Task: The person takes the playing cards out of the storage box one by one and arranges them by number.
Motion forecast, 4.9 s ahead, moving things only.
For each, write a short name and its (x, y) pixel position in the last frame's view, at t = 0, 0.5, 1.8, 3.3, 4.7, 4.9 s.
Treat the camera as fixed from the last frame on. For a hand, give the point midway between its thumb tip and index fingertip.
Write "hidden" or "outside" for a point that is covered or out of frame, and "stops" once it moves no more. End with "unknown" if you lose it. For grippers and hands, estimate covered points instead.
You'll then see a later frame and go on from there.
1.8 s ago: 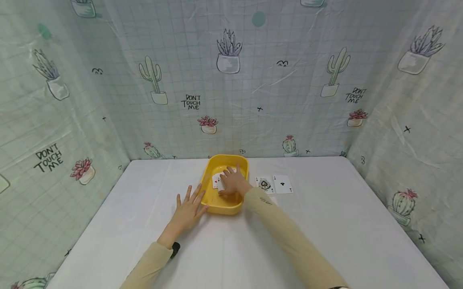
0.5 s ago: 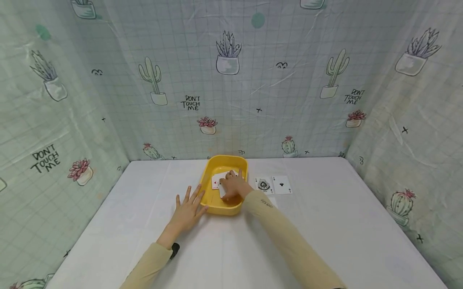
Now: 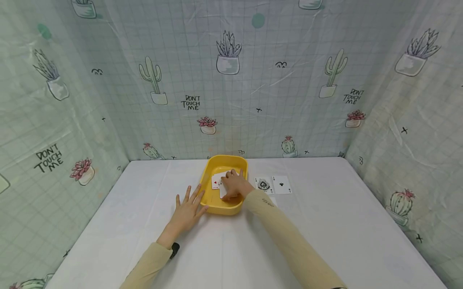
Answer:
two of spades playing card: (224, 188) (225, 187) (231, 179) (272, 188) (287, 206) (287, 206)
right hand: (220, 190) (220, 191) (226, 179) (265, 188) (283, 207) (283, 207)

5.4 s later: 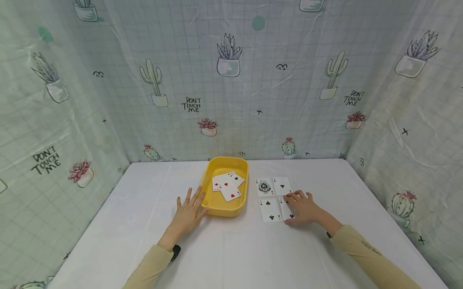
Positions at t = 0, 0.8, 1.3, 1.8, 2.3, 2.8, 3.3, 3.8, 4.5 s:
right hand: (284, 210) (282, 206) (275, 197) (262, 188) (249, 180) (236, 180) (228, 185) (224, 188) (223, 191)

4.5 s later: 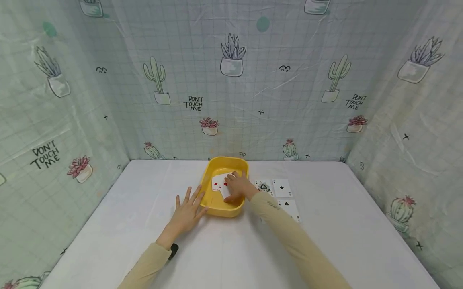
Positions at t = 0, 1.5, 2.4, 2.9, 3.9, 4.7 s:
two of hearts playing card: (226, 189) (228, 192) (227, 189) (229, 184) (245, 189) (272, 201)
right hand: (222, 190) (227, 193) (226, 189) (228, 185) (242, 188) (268, 201)

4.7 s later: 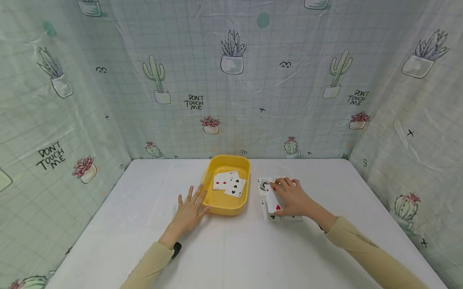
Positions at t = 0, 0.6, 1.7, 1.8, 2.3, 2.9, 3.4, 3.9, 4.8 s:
two of hearts playing card: (274, 200) (296, 209) (310, 209) stops
right hand: (270, 200) (293, 208) (307, 210) (307, 210) (307, 211) (308, 210) (304, 205) (292, 196) (267, 183)

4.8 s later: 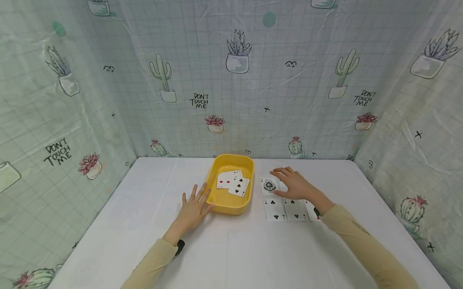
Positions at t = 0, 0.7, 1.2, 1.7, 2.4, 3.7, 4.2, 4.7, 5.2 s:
right hand: (271, 183) (245, 182) (233, 180) (231, 181) (233, 187) (232, 181) (234, 179) (241, 180) (248, 186)

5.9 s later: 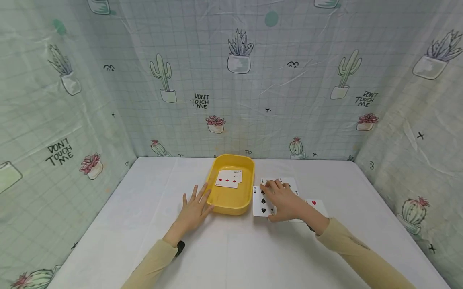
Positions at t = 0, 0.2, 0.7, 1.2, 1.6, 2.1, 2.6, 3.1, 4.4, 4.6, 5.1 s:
three of spades playing card: (263, 201) (266, 206) (277, 222) (281, 237) stops
right hand: (262, 202) (266, 208) (277, 223) (280, 237) (282, 241) (281, 241) (281, 241) (277, 222) (249, 183) (246, 181) (237, 179)

